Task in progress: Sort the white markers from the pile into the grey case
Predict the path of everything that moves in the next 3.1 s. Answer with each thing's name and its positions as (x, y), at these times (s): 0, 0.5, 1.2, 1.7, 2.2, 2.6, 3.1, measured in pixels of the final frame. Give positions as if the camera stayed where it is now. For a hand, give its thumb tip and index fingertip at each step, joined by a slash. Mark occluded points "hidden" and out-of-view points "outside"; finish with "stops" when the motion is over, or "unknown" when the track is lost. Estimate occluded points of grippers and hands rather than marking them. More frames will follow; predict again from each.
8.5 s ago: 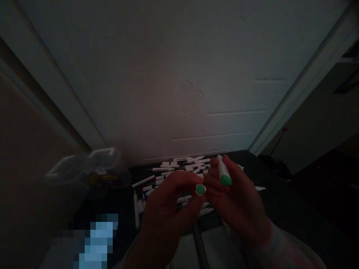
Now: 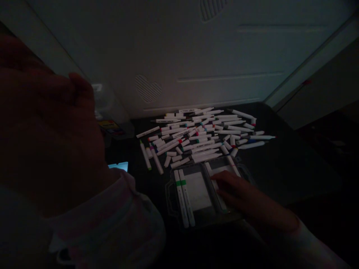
white marker with lime-green tip: (146, 156) (146, 156) (146, 156) (142, 155) (165, 139) (229, 112) (283, 100)
right hand: (221, 192)/(211, 181) (259, 164)/(256, 160) (253, 164)/(248, 161) (253, 165)/(247, 162) (255, 161)/(250, 158) (279, 114)/(246, 114) (302, 87)/(265, 96)

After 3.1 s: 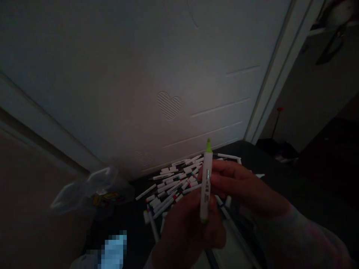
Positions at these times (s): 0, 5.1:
white marker with lime-green tip: (206, 182) (211, 152)
right hand: (206, 179)/(195, 181) (211, 164)/(201, 163)

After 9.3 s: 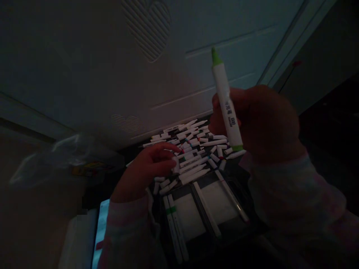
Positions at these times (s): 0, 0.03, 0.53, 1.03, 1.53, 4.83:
white marker with lime-green tip: (227, 102) (226, 103) (275, 69) (289, 60) (275, 69) hidden
left hand: (177, 163)/(176, 154) (177, 162)/(176, 154) (169, 161)/(167, 159) (167, 171)/(167, 173) (171, 160)/(169, 162) (170, 172)/(170, 169)
right hand: (226, 92)/(220, 109) (225, 92)/(221, 110) (277, 60)/(271, 78) (286, 58)/(276, 73) (279, 55)/(268, 77) unknown

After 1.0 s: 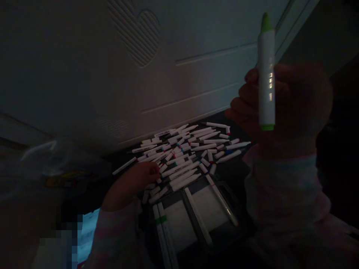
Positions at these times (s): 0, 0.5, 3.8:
white marker with lime-green tip: (267, 75) (256, 82) outside
left hand: (158, 178)/(157, 180) (162, 167)/(160, 168) (161, 180)/(161, 176)
right hand: (265, 72)/(257, 86) (259, 70)/(250, 89) outside

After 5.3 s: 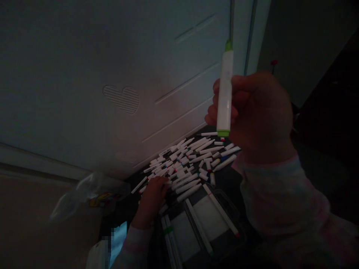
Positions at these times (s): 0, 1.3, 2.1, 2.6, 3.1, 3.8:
white marker with lime-green tip: (225, 90) (225, 90) (221, 99) (231, 92) (241, 85) (228, 93)
left hand: (166, 186)/(170, 181) (169, 184)/(171, 180) (202, 164)/(199, 166) (200, 162)/(198, 163) (200, 179)/(199, 174) (199, 168)/(199, 169)
right hand: (229, 78)/(236, 101) (229, 76)/(232, 99) (227, 81)/(222, 102) (236, 77)/(227, 95) (246, 74)/(239, 87) (234, 79)/(226, 94)

